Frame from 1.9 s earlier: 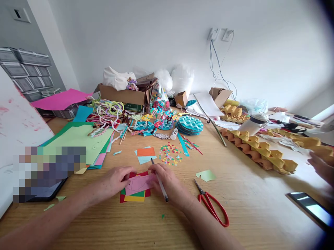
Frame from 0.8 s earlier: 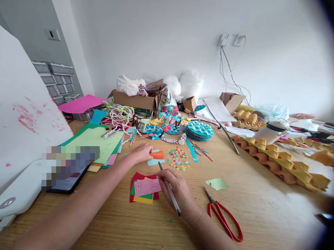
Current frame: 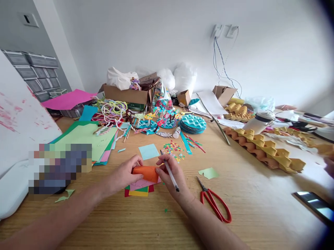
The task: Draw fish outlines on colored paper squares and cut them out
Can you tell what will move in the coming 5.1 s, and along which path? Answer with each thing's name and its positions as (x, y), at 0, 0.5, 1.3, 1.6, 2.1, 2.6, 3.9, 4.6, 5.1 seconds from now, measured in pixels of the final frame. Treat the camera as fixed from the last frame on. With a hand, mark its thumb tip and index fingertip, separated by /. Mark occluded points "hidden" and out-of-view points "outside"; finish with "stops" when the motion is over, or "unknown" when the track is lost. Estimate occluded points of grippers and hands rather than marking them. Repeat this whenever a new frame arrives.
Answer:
white pen with black cap: (170, 172) (164, 173) (167, 179) (162, 185) (160, 184) (159, 185) (161, 189) (161, 189) (159, 185)
orange paper piece: (146, 174) (146, 177) (145, 178) (142, 179) stops
left hand: (141, 176)/(142, 168) (138, 177)/(142, 173) (133, 183)/(141, 189) (133, 185)/(142, 188) (132, 186)/(145, 186) (131, 186)/(143, 186) stops
right hand: (157, 169)/(159, 161) (159, 172)/(154, 163) (154, 170)/(152, 171) (151, 181)/(148, 179) (150, 179)/(147, 181) (150, 181)/(147, 181) (151, 187)/(147, 187) (151, 187)/(147, 188) (150, 182)/(147, 182)

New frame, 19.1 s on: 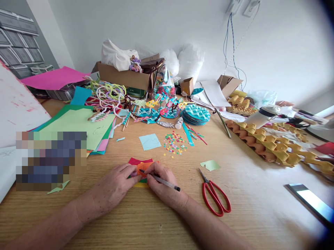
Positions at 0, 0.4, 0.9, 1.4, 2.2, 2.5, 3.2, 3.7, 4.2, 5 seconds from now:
white pen with black cap: (160, 180) (160, 181) (161, 180) (160, 180) (159, 180) (159, 180) (188, 173) (188, 174) (172, 168) (169, 175)
orange paper piece: (143, 168) (143, 168) (143, 168) (143, 168) (143, 168) (143, 168) (149, 170) (151, 171) (149, 170) (148, 172)
left hand: (134, 180)/(142, 179) (134, 180)/(141, 180) (133, 180)/(142, 179) (133, 179)/(142, 179) (134, 179)/(142, 180) (134, 179)/(142, 179) (129, 177)/(143, 177) (128, 156)/(134, 155) (133, 160)/(139, 160) (143, 142)/(144, 134)
right hand: (149, 177)/(146, 176) (148, 177)/(145, 177) (149, 177)/(146, 177) (149, 177)/(145, 177) (149, 177)/(145, 177) (149, 177)/(145, 177) (172, 163)/(171, 161) (173, 160)/(170, 159) (166, 164)/(162, 159) (163, 168)/(156, 165)

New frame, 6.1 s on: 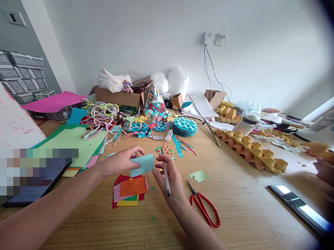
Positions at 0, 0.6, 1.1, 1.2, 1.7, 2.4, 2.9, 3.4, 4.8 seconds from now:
white pen with black cap: (166, 176) (153, 182) (149, 185) (149, 185) (152, 193) stops
light blue paper square: (142, 165) (135, 184) (135, 185) (135, 185) (132, 185) stops
left hand: (139, 166)/(144, 157) (127, 180)/(134, 178) (118, 190)/(126, 199) (115, 196)/(127, 205) (118, 197)/(129, 204) (119, 198)/(130, 204) (121, 199)/(132, 203) (121, 200)/(130, 204) (120, 201)/(130, 204)
right hand: (154, 171)/(156, 159) (151, 184)/(145, 170) (149, 185)/(142, 171) (149, 185)/(142, 171) (142, 189)/(137, 188) (139, 193)/(136, 192) stops

